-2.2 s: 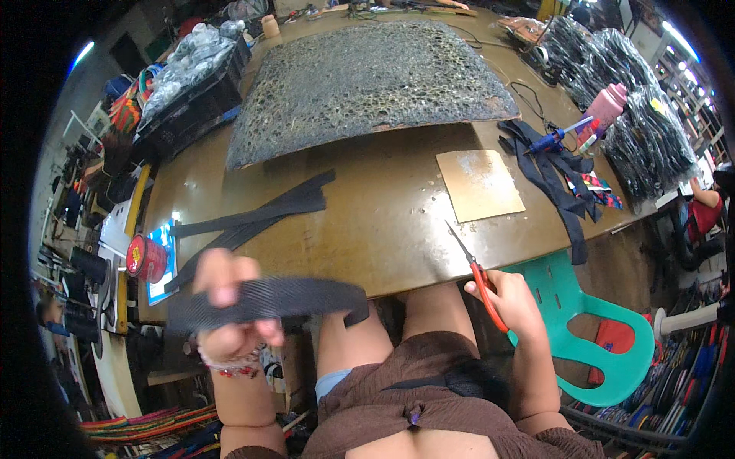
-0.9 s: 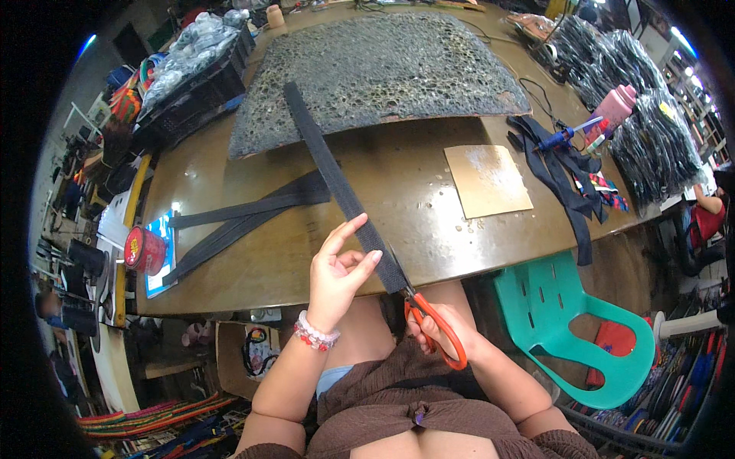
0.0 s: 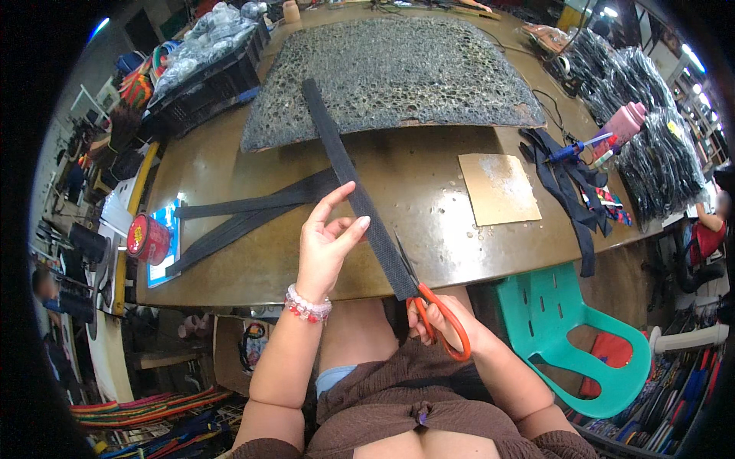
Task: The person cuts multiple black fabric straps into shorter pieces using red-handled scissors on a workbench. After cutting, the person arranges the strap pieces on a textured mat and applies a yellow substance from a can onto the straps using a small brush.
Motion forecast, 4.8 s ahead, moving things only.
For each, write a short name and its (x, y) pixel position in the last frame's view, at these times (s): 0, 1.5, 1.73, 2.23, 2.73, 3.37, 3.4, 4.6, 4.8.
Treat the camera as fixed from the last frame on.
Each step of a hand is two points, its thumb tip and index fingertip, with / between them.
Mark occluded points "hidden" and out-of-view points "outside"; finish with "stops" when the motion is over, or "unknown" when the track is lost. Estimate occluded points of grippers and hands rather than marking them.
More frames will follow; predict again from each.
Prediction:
red-handled scissors: (427, 298) (441, 305) (442, 312) (449, 315) (459, 327) (457, 316) (457, 316) (555, 217) (568, 213)
black fabric strap: (356, 193) (388, 223) (390, 228) (400, 243) (402, 244) (417, 258) (416, 259) (287, 247) (259, 195)
left hand: (365, 222)/(352, 187) (406, 277)/(393, 231) (387, 243)/(373, 199) (404, 277)/(390, 224) (402, 266)/(391, 211) (416, 289)/(407, 238) (411, 281)/(400, 231) (164, 258)/(143, 230) (206, 234)/(189, 227)
right hand: (421, 304)/(419, 326) (428, 315)/(430, 326) (435, 325)/(432, 331) (448, 339)/(427, 329) (462, 354)/(435, 339) (451, 345)/(431, 328) (450, 346)/(432, 327) (547, 227)/(563, 214) (510, 227)/(520, 214)

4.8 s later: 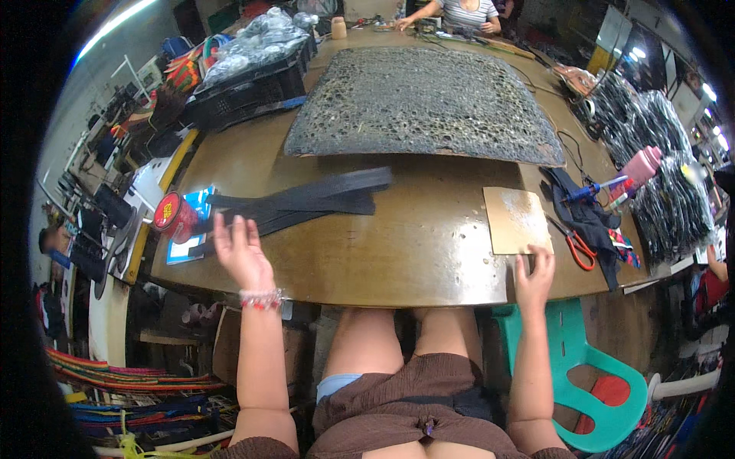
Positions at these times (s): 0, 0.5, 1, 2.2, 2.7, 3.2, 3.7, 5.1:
large textured dark mat: (423, 103) (423, 103) (423, 103) (430, 109) (406, 222) (399, 229) (408, 231) (408, 231)
black fabric strap: (296, 196) hidden hidden hidden hidden hidden hidden (390, 271)
left hand: (240, 222)/(223, 213) (300, 225)/(307, 187) (308, 236)/(309, 213) (285, 154)/(287, 147) (180, 336)/(184, 293) (239, 323)/(234, 302) (299, 260)/(334, 219) (407, 293)/(418, 283)
right hand: (524, 258)/(534, 247) (514, 262)/(519, 260) (512, 263)/(516, 262) (551, 154)/(536, 148) (607, 325)/(598, 292) (541, 329)/(534, 308) (562, 304)/(567, 299) (467, 355)/(467, 319)

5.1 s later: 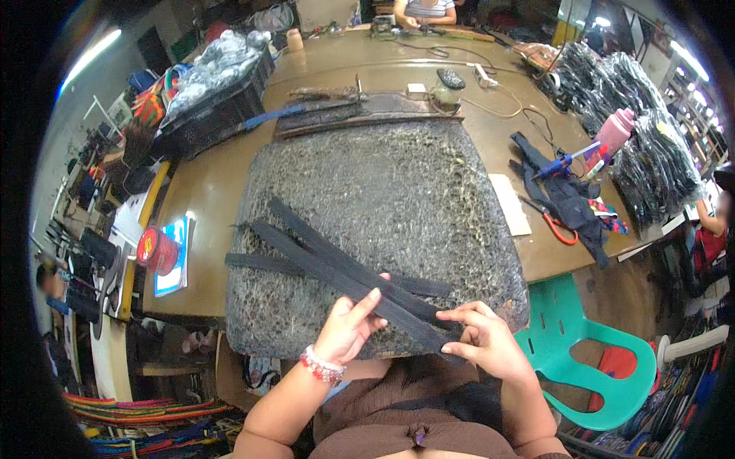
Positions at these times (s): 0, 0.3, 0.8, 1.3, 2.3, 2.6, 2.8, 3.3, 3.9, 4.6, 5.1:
black fabric strap: (362, 275) (375, 283) (429, 214) (452, 225) (467, 222) stops
black fabric strap: (345, 285) (356, 291) hidden hidden (399, 254) (433, 228) (451, 212) (449, 223) (452, 223) stops
black fabric strap: (293, 267) (293, 267) (293, 267) (293, 267) (293, 267) (293, 267) (293, 267) (293, 267) (293, 267) (293, 267) (426, 261)
left hand: (376, 295)/(388, 283) (401, 328)/(422, 316) (401, 137)/(404, 143) (426, 134)/(420, 132) (361, 191)/(366, 197) (402, 126)/(399, 128) (424, 121)/(419, 122) (440, 134)/(429, 133) (440, 135)/(430, 133) (434, 286)/(443, 284) (326, 232)/(337, 238)
right hand: (448, 350)/(442, 313) (455, 371)/(445, 329) (481, 343)/(479, 320) (475, 319)/(478, 301) (478, 352)/(478, 337) (469, 331)/(469, 317) (482, 320)/(484, 304) (495, 315)/(497, 300) (499, 317)/(501, 300) (431, 300)/(429, 280) (565, 296)/(569, 265)

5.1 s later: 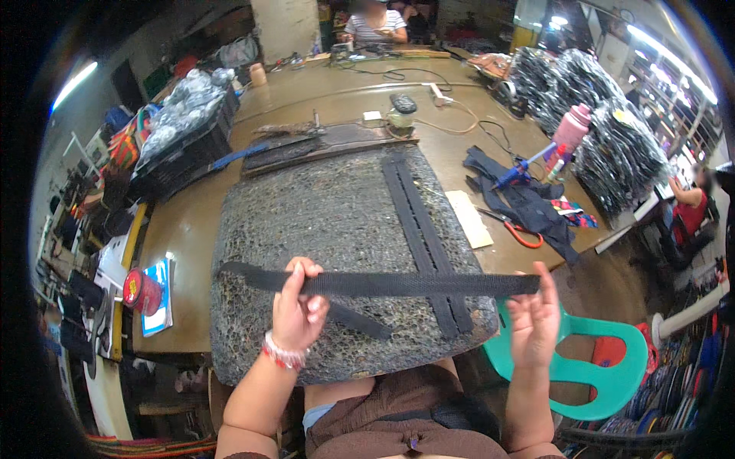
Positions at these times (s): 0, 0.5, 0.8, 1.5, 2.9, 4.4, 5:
black fabric strap: (385, 283) (365, 257) (387, 248) (401, 260) (403, 246) stops
black fabric strap: (339, 314) (339, 314) (339, 314) (339, 314) (285, 251) (386, 250) (386, 250)
red glue can: (142, 291) (142, 291) (142, 291) (142, 291) (142, 291) (142, 291) (177, 268)
round can lid: (132, 288) (132, 288) (132, 288) (132, 288) (132, 288) (132, 288) (168, 259)
left hand: (289, 267)/(300, 271) (358, 254)/(352, 227) (357, 192)/(359, 180) (374, 177)/(372, 167) (259, 159)/(272, 151) (236, 182)/(230, 167) (175, 263)/(165, 232)
right hand: (524, 300)/(528, 269) (417, 339)/(413, 311) (432, 341)/(437, 328) (432, 336)/(434, 324) (362, 408)/(359, 335) (416, 352)/(412, 347) (323, 394)/(322, 387)

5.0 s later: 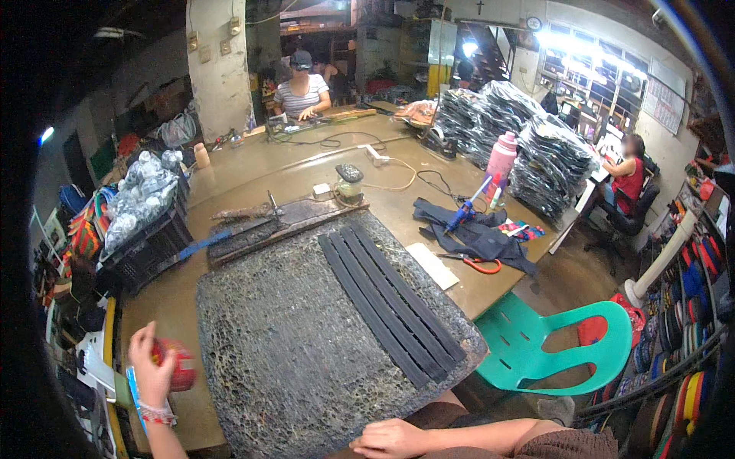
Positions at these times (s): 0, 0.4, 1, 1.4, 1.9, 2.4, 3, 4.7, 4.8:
red glue can: (171, 365) (288, 360) stops
round can lid: (161, 357) (282, 352) (242, 336) (204, 383) (206, 390) stops
left hand: (166, 360)/(150, 329) (305, 367)/(277, 327) (224, 332)/(236, 319) (191, 391)/(187, 380) (216, 452)/(215, 457) outside outside (376, 432)/(362, 408) (378, 433)/(363, 407)
right hand: (356, 452)/(353, 446) (364, 428)/(365, 422) (373, 429)/(369, 423) (381, 414)/(376, 413) (389, 407)/(386, 407) (392, 408)/(390, 406) (383, 414)/(379, 414) (311, 337)/(298, 322) (318, 339)/(304, 320)

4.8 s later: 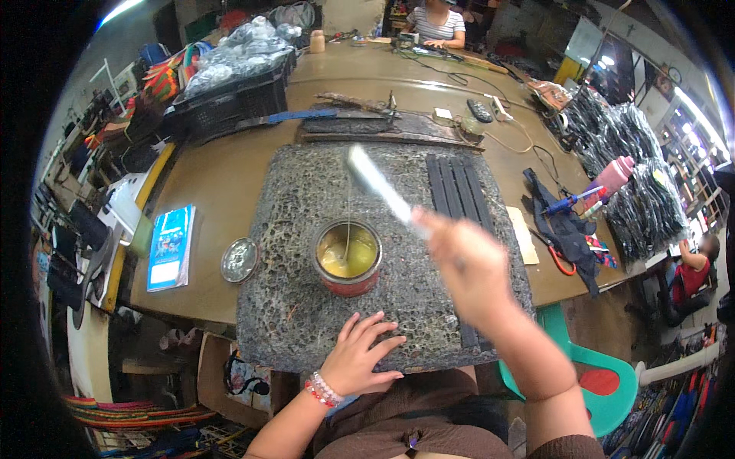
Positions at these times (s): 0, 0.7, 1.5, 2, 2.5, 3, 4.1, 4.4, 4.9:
white toothbrush: (393, 200) (446, 180) (458, 211) (457, 215) (475, 283) (480, 331) (408, 239) (372, 195) (467, 203)
right hand: (419, 249)/(413, 223) (457, 189)/(456, 184) (474, 224)/(471, 219) (465, 232)/(464, 224) (494, 304)/(492, 296) (501, 362)/(496, 345) (368, 272)/(375, 267) (401, 250)/(398, 229) (485, 216)/(483, 208)

